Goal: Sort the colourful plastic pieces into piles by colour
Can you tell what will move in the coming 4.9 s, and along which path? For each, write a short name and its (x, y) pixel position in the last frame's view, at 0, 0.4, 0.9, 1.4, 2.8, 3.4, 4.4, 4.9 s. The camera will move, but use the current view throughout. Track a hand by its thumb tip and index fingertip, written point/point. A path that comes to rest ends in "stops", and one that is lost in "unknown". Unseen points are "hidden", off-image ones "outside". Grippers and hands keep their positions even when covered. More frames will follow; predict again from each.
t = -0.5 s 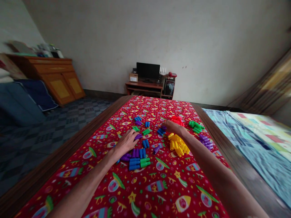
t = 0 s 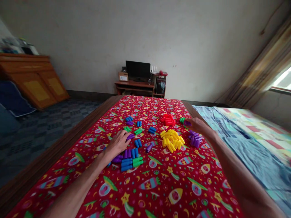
purple plastic piece: (130, 137) (130, 137) (130, 136) (124, 130) (124, 132) (153, 141) hidden hidden
purple plastic piece: (187, 124) (190, 133) (189, 134) hidden hidden hidden hidden hidden
purple plastic piece: (150, 147) (150, 147) (150, 147) (147, 149) (189, 135) hidden hidden hidden
left hand: (129, 139)/(131, 135) (129, 139)/(131, 135) (129, 139)/(131, 135) (125, 133)/(126, 129) (123, 133)/(123, 133) (150, 144)/(147, 142) (132, 126)/(134, 124) (120, 159)/(124, 156)
right hand: (186, 126)/(184, 125) (193, 133)/(187, 132) (193, 136)/(189, 136) (150, 150)/(147, 152) (192, 135)/(191, 136) (159, 142)/(155, 143) (177, 128)/(175, 130) (155, 159)/(155, 164)

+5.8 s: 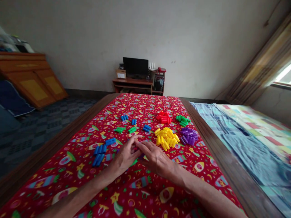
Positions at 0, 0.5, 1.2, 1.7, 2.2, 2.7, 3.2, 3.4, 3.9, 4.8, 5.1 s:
purple plastic piece: (150, 145) (186, 127) (185, 130) hidden hidden hidden hidden hidden hidden hidden hidden
purple plastic piece: (121, 152) (121, 150) (120, 158) (117, 159) (118, 155) stops
left hand: (143, 148)/(142, 137) (125, 149)/(127, 145) (124, 155)/(128, 150) (123, 153)/(128, 145) (122, 159)/(129, 149) (122, 159)/(129, 149) (122, 157)/(129, 149) stops
right hand: (139, 160)/(132, 143) (186, 130)/(184, 125) (187, 133)/(183, 129) (183, 127)/(182, 130) (180, 133)/(179, 136) (176, 131)/(175, 132) (185, 126)/(182, 125) (190, 126)/(189, 124) (188, 129)/(187, 129) (183, 129)/(181, 125) (180, 131)/(180, 128)

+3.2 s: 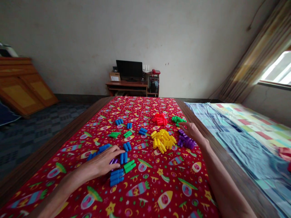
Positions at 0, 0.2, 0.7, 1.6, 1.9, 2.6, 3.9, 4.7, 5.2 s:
purple plastic piece: (114, 162) (114, 161) (114, 161) (114, 161) (114, 161) (114, 161) (136, 148) (190, 135) hidden
blue plastic piece: (117, 177) (117, 177) (117, 177) (117, 177) (117, 177) (117, 177) (117, 177) (124, 165) (119, 149)
left hand: (118, 164)/(125, 154) (118, 163)/(125, 154) (118, 163)/(125, 153) (119, 162)/(124, 153) (118, 162)/(124, 153) (118, 162)/(124, 154) (137, 159)/(138, 147) (123, 169)/(133, 156) (121, 150)/(127, 143)
right hand: (181, 127)/(178, 126) (186, 126)/(185, 125) (184, 129)/(183, 130) (179, 130)/(177, 126) (177, 132)/(176, 129) (186, 128)/(187, 129) (147, 151)/(140, 150) (191, 130)/(190, 132) (173, 132)/(172, 135)

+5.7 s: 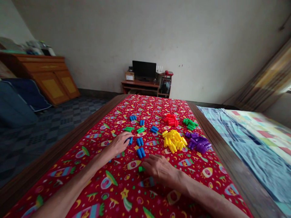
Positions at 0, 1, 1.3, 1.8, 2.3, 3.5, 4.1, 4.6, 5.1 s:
green plastic piece: (141, 169) (181, 115) hidden hidden hidden hidden hidden hidden hidden
green plastic piece: (140, 130) (140, 130) (140, 130) (181, 111) hidden hidden hidden hidden hidden
green plastic piece: (129, 129) (129, 129) (129, 129) (130, 129) (130, 129) (187, 122) hidden hidden hidden
blue plastic piece: (155, 130) (155, 130) (155, 130) (155, 130) (155, 130) (155, 130) (151, 130) (174, 161) (177, 164)
blue plastic piece: (140, 142) (140, 142) (140, 142) (140, 142) (140, 142) (140, 142) (140, 142) (143, 145) (147, 151)
blue plastic piece: (141, 153) (141, 153) (141, 153) (141, 153) (141, 153) (141, 153) (141, 153) (141, 154) (147, 161)
blue plastic piece: (130, 141) (131, 141) (130, 141) (128, 142) (128, 142) (128, 142) (131, 142) (138, 146) (137, 148)
left hand: (128, 139)/(134, 137) (129, 139)/(135, 138) (128, 138)/(134, 137) (127, 132)/(131, 127) (132, 130)/(134, 127) (121, 138)/(123, 134) (138, 149)/(134, 131) (145, 150)/(145, 142) (152, 165)/(154, 154)
right hand: (147, 168)/(146, 168) (177, 116)/(180, 119) (142, 130)/(140, 130) (176, 113)/(174, 112) unknown

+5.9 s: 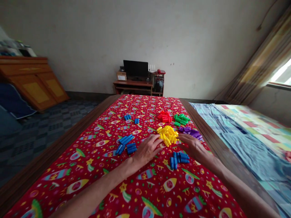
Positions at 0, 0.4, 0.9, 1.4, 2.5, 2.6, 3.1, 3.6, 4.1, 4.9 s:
left hand: (164, 150)/(165, 141) (170, 147)/(170, 130) (166, 142)/(169, 128) (154, 140)/(155, 128) (131, 145)/(134, 139) stops
right hand: (179, 145)/(174, 139) (168, 142)/(168, 130) (167, 139)/(165, 128) (176, 140)/(171, 134) (179, 115)/(180, 117) (180, 114)/(181, 115) (185, 108)/(185, 112) (177, 123)/(176, 123) unknown

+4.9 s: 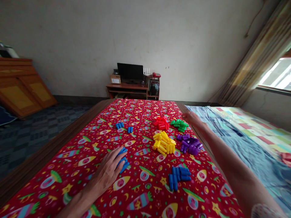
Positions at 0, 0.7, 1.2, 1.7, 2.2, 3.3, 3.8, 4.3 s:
blue plastic piece: (130, 130) (129, 131) (154, 150) (183, 168) hidden hidden hidden hidden
blue plastic piece: (120, 125) (120, 125) (120, 125) (120, 125) (120, 125) (120, 125) (121, 126) (162, 160)
blue plastic piece: (123, 151) (120, 156) (118, 155) (128, 149) (164, 163) (171, 173) stops
left hand: (123, 161)/(127, 154) (121, 159)/(126, 150) (118, 155)/(121, 148) (131, 149)/(132, 143) (169, 164)/(166, 151) (160, 162)/(169, 150) (125, 128)/(123, 123) (162, 162)/(165, 152)
right hand: (183, 117)/(181, 118) (131, 135)/(129, 132) (153, 154)/(148, 149) (184, 162)/(177, 157) (171, 158)/(165, 155) (179, 148)/(176, 149) (184, 122)/(184, 128) (176, 126)/(178, 133)

